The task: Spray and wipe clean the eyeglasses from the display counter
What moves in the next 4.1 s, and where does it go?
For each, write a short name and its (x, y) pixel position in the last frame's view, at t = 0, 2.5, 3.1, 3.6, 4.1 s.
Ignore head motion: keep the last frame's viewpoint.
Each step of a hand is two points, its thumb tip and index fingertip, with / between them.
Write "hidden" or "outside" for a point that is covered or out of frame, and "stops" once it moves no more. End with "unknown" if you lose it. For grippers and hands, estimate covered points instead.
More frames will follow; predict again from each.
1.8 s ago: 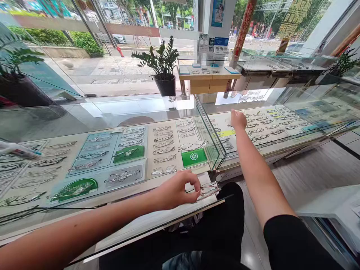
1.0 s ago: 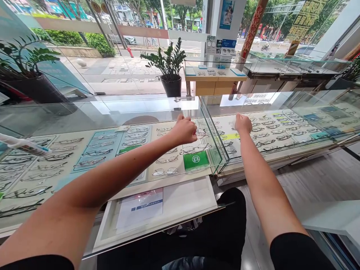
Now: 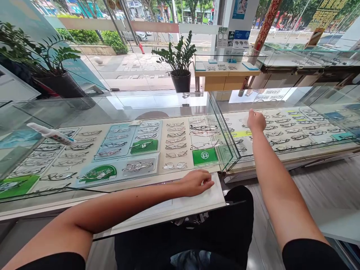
thin-framed eyeglasses: hidden (216, 205) (206, 116) (204, 114) (203, 115)
left hand: (214, 182)/(206, 185) (210, 200)/(209, 201) (203, 117)/(202, 117) (202, 117)/(201, 118) (210, 116)/(207, 114)

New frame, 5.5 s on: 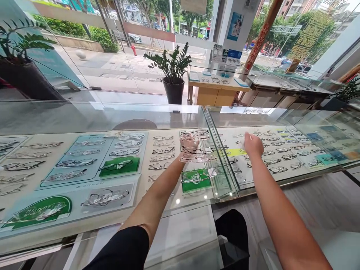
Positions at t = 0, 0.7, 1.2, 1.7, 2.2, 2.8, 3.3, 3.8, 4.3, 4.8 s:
thin-framed eyeglasses: hidden (193, 143) (189, 175) (205, 265) (202, 131) (195, 128) (196, 132) stops
beige cleaning cloth: hidden hidden hidden hidden hidden hidden (252, 133) (138, 179) (116, 170) (100, 163)
right hand: (246, 133)/(243, 138) (245, 132)/(244, 135) (244, 131)/(242, 133) (243, 131)/(240, 134) (243, 131)/(241, 134) (243, 130)/(240, 133) (249, 134)/(252, 131) (138, 181)/(140, 178) (130, 243)/(135, 233) (159, 210)/(164, 206)

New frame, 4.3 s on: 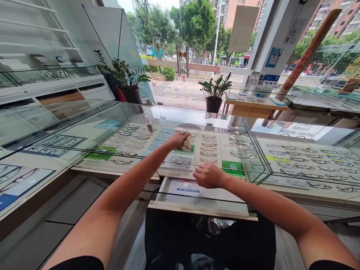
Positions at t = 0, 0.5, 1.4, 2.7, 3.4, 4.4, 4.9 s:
beige cleaning cloth: (193, 140) (182, 138) (179, 136) (171, 143) (170, 140) (168, 144) (164, 144)
thin metal eyeglasses: (208, 158) (208, 158) (205, 164) (195, 192) (207, 149) (208, 152) (207, 152)
right hand: (197, 178)/(198, 176) (207, 175)/(209, 176) (208, 170)/(209, 169) (209, 193)/(209, 194) (215, 148)/(216, 150) (217, 152)/(217, 154) (217, 153)/(217, 155)

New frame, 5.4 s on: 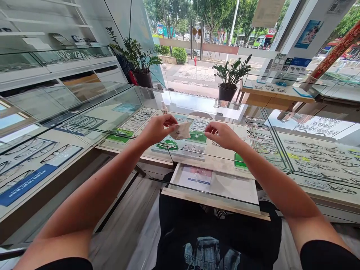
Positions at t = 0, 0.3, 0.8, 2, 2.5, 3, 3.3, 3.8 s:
beige cleaning cloth: (181, 131) (180, 139) (183, 141) (188, 134) (185, 122) (177, 136) (180, 136) (184, 138)
left hand: (180, 127)/(177, 126) (192, 132)/(184, 127) (190, 127)/(184, 124) (176, 122)/(174, 115) (155, 121)/(156, 120) (153, 124)/(146, 118) (163, 141)/(160, 132) (172, 149)/(171, 151)
right hand: (205, 133)/(207, 133) (184, 135)/(189, 132) (185, 130)/(186, 131) (200, 113)/(202, 119) (215, 92)/(214, 101) (201, 114)/(202, 118) (200, 174)/(205, 176) (214, 177)/(215, 180)

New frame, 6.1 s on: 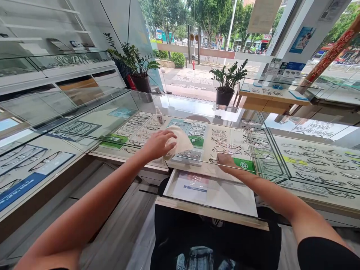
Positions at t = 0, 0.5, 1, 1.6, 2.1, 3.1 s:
beige cleaning cloth: (178, 141) (178, 144) (177, 143) (176, 141) (176, 144) (170, 146)
dark-framed eyeglasses: hidden (217, 189) (227, 138) (222, 132) (221, 134) (224, 137)
left hand: (175, 142)/(176, 138) (192, 142)/(182, 132) unknown

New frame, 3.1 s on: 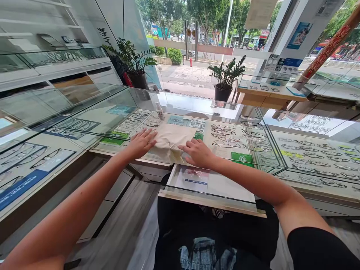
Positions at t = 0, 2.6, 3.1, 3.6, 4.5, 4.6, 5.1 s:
dark-framed eyeglasses: hidden hidden (219, 130) (219, 125) (218, 113) (218, 112) (220, 116)
left hand: (155, 140)/(157, 133) (153, 129)/(148, 124) (154, 128)/(149, 124) stops

